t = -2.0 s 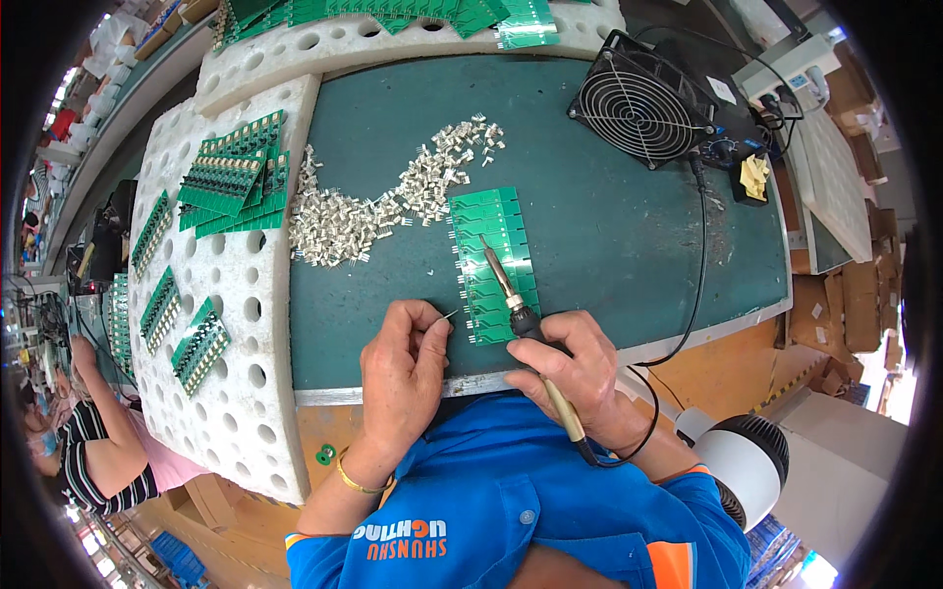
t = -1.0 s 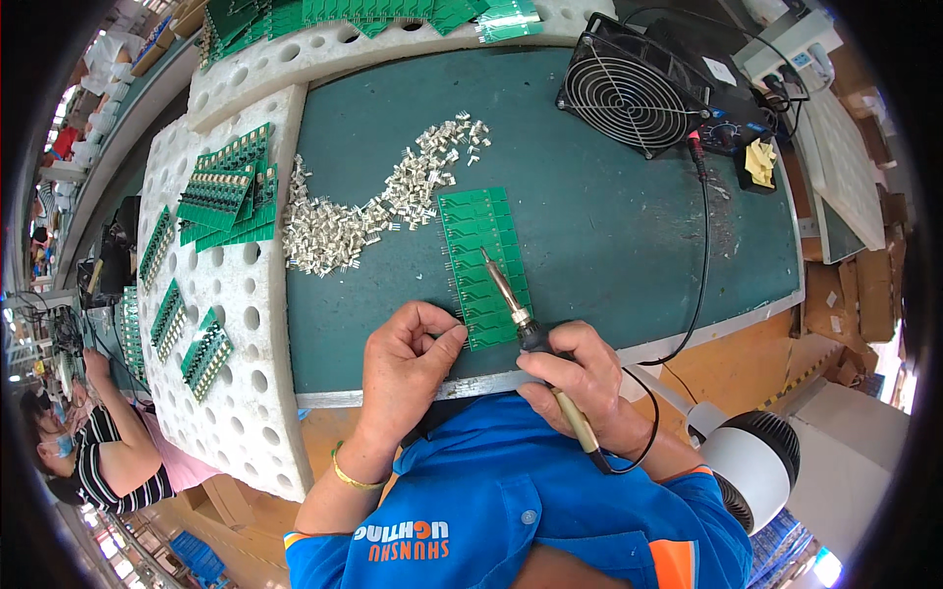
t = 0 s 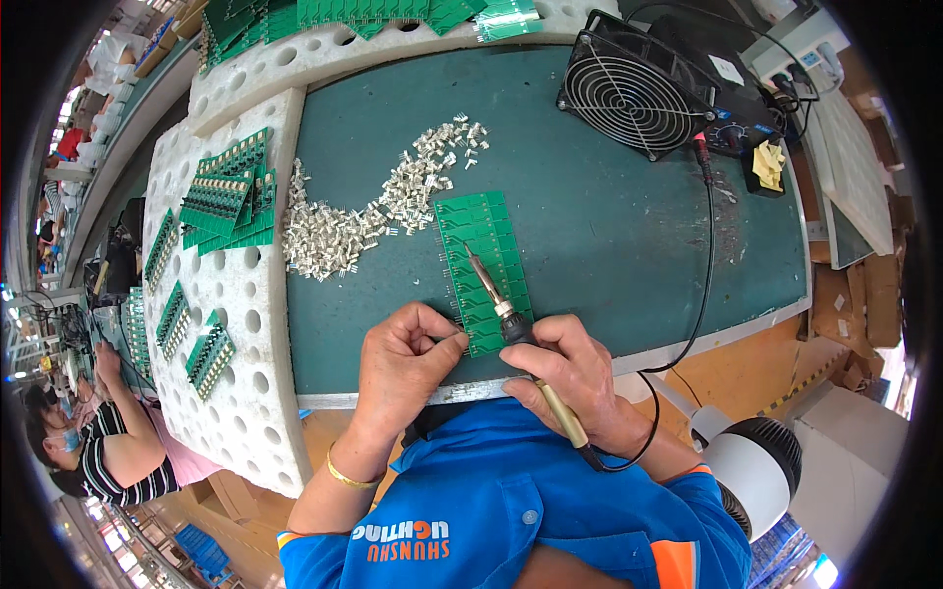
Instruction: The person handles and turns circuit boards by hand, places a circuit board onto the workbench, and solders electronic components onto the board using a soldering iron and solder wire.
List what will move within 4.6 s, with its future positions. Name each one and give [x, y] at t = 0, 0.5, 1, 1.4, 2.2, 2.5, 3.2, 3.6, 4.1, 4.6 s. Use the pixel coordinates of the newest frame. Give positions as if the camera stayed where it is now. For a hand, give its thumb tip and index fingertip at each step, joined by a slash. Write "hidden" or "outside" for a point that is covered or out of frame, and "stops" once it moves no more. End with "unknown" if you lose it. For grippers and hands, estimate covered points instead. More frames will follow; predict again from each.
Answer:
soldering iron with gold handle: [517, 331] [542, 353] [551, 389] [550, 387] [549, 393] [556, 395] [554, 394] [549, 397] [533, 412] [548, 412]
right hand: [504, 390]/[508, 355] [526, 402]/[532, 371] [555, 420]/[544, 395] [548, 421]/[544, 394] [551, 436]/[545, 401] [552, 431]/[552, 402] [555, 428]/[552, 398] [540, 439]/[544, 402] [514, 454]/[527, 417] [534, 443]/[542, 418]

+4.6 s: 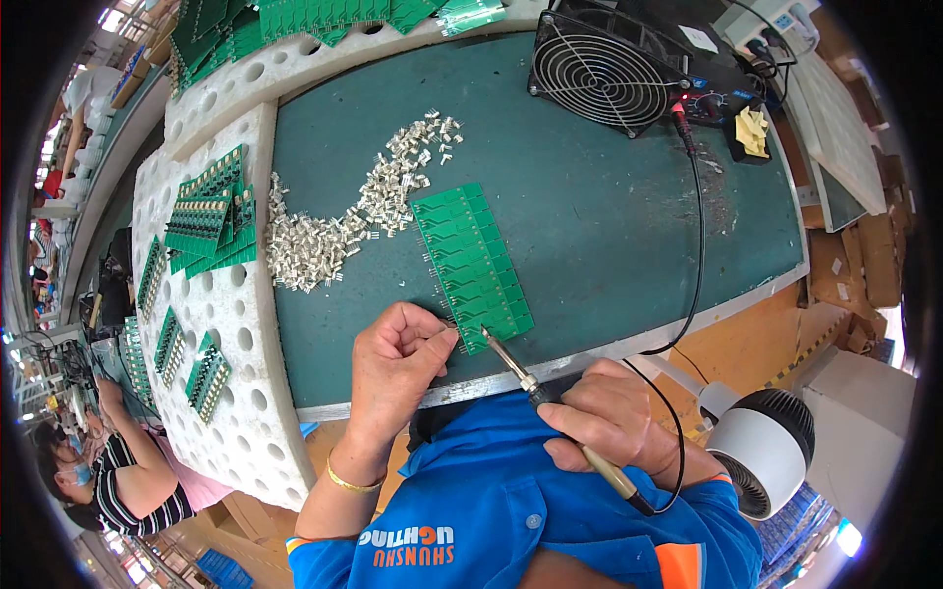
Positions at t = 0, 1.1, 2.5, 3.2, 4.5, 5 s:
soldering iron with gold handle: [548, 405] [554, 376] [584, 350] [574, 345] [561, 338] [562, 338]
left hand: [454, 331]/[443, 334] [455, 339]/[446, 339] [436, 338]/[425, 343] [443, 343]/[436, 338] unknown
right hand: [537, 438]/[542, 412] [556, 398]/[555, 376] [596, 378]/[585, 373] [588, 372]/[583, 354] [574, 365]/[569, 346] [575, 367]/[572, 345]

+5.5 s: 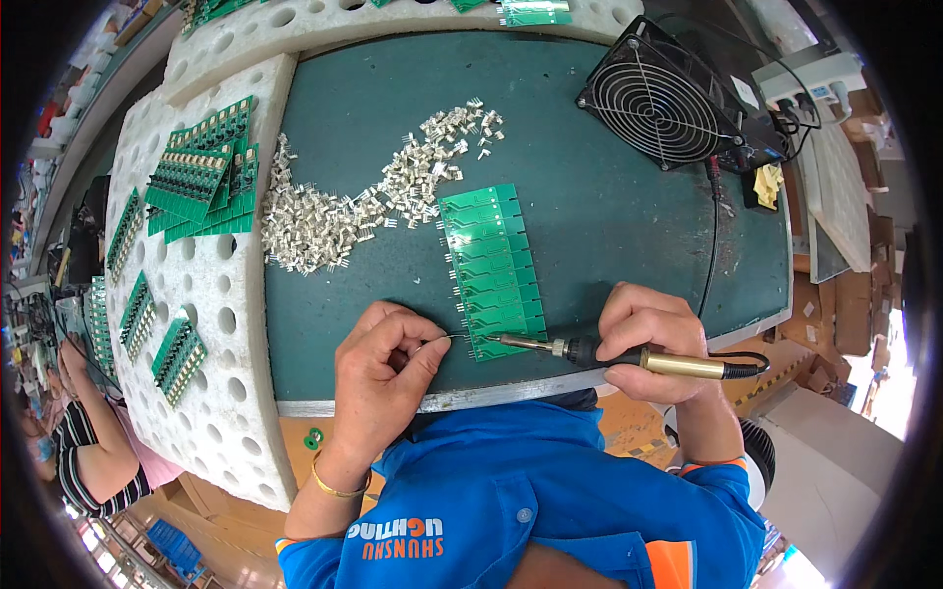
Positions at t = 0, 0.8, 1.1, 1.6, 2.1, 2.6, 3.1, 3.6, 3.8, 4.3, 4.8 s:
soldering iron with gold handle: [592, 353] [581, 373] [571, 381] [793, 293] [791, 199] [590, 392] [558, 400] [555, 397] [550, 401] [569, 403] [571, 366]
thin solder wire: [443, 337] [443, 334] [440, 332] [432, 327] [424, 331] [446, 331] stops
left hand: [443, 344]/[436, 341] [441, 340]/[436, 338] [441, 339]/[433, 338] [427, 334]/[416, 338] [418, 333]/[410, 338] [446, 334]/[436, 333] stops
right hand: [601, 380]/[604, 355] [578, 401]/[587, 372] [570, 402]/[580, 378] [793, 303]/[797, 288] [791, 175]/[794, 169] [586, 417]/[598, 392] [553, 421]/[561, 400] [552, 412]/[557, 403] [548, 415]/[549, 410] [565, 415]/[570, 412] [547, 414]/[560, 389]

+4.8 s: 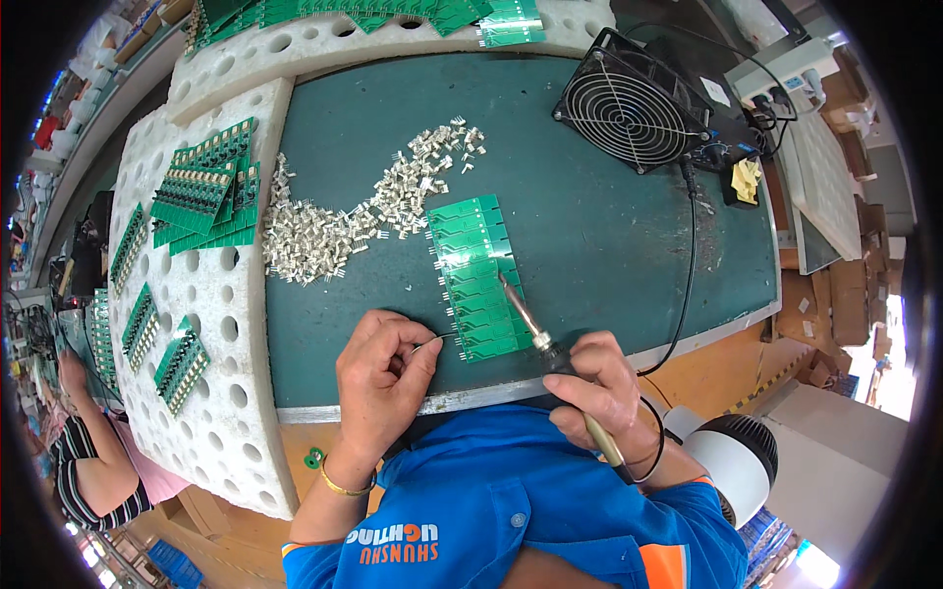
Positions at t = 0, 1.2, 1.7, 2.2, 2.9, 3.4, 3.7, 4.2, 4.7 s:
soldering iron with gold handle: [558, 364] [532, 337] [561, 397] [560, 398] [557, 398] [556, 400] [557, 401] [556, 403] [590, 391]
thin solder wire: [438, 337] [449, 358] [448, 359] [449, 362] [451, 361] [452, 360] stops
left hand: [434, 343]/[425, 342] [451, 360]/[444, 361] [450, 362]/[445, 364] [449, 365]/[444, 366] [453, 365]/[446, 365] [453, 364]/[449, 365] [453, 363]/[449, 363] stops
right hand: [537, 411]/[548, 386] [513, 386]/[524, 356] [570, 426]/[561, 399] [569, 423]/[561, 401] [565, 421]/[559, 401] [564, 422]/[560, 406] [565, 418]/[560, 407] [563, 417]/[560, 410] [597, 410]/[594, 394]

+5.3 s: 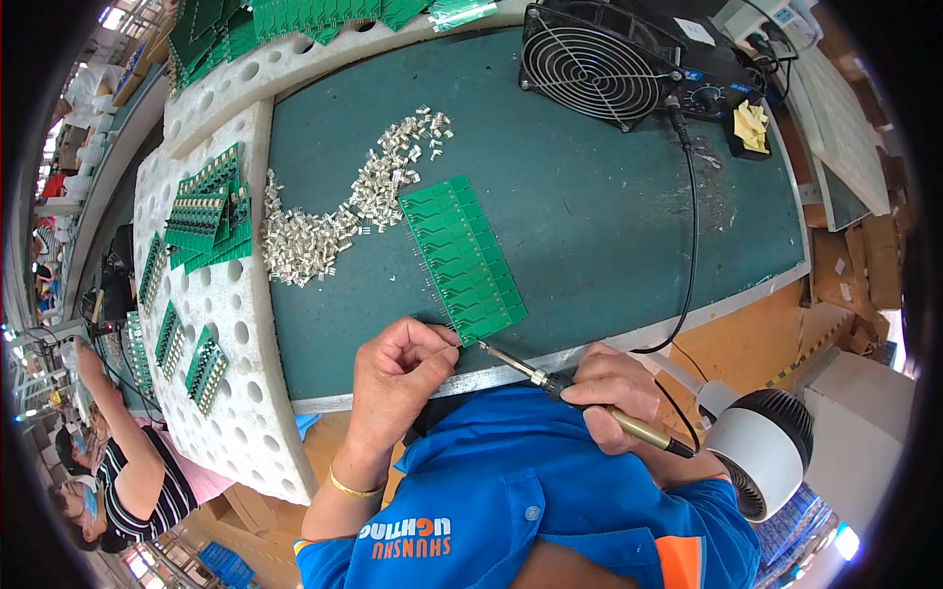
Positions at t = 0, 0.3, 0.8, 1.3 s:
soldering iron with gold handle: [563, 389] [558, 393] [573, 369] [568, 359]
right hand: [578, 408]/[570, 392] [572, 411]/[564, 396] [584, 391]/[580, 379] [582, 380]/[575, 370]

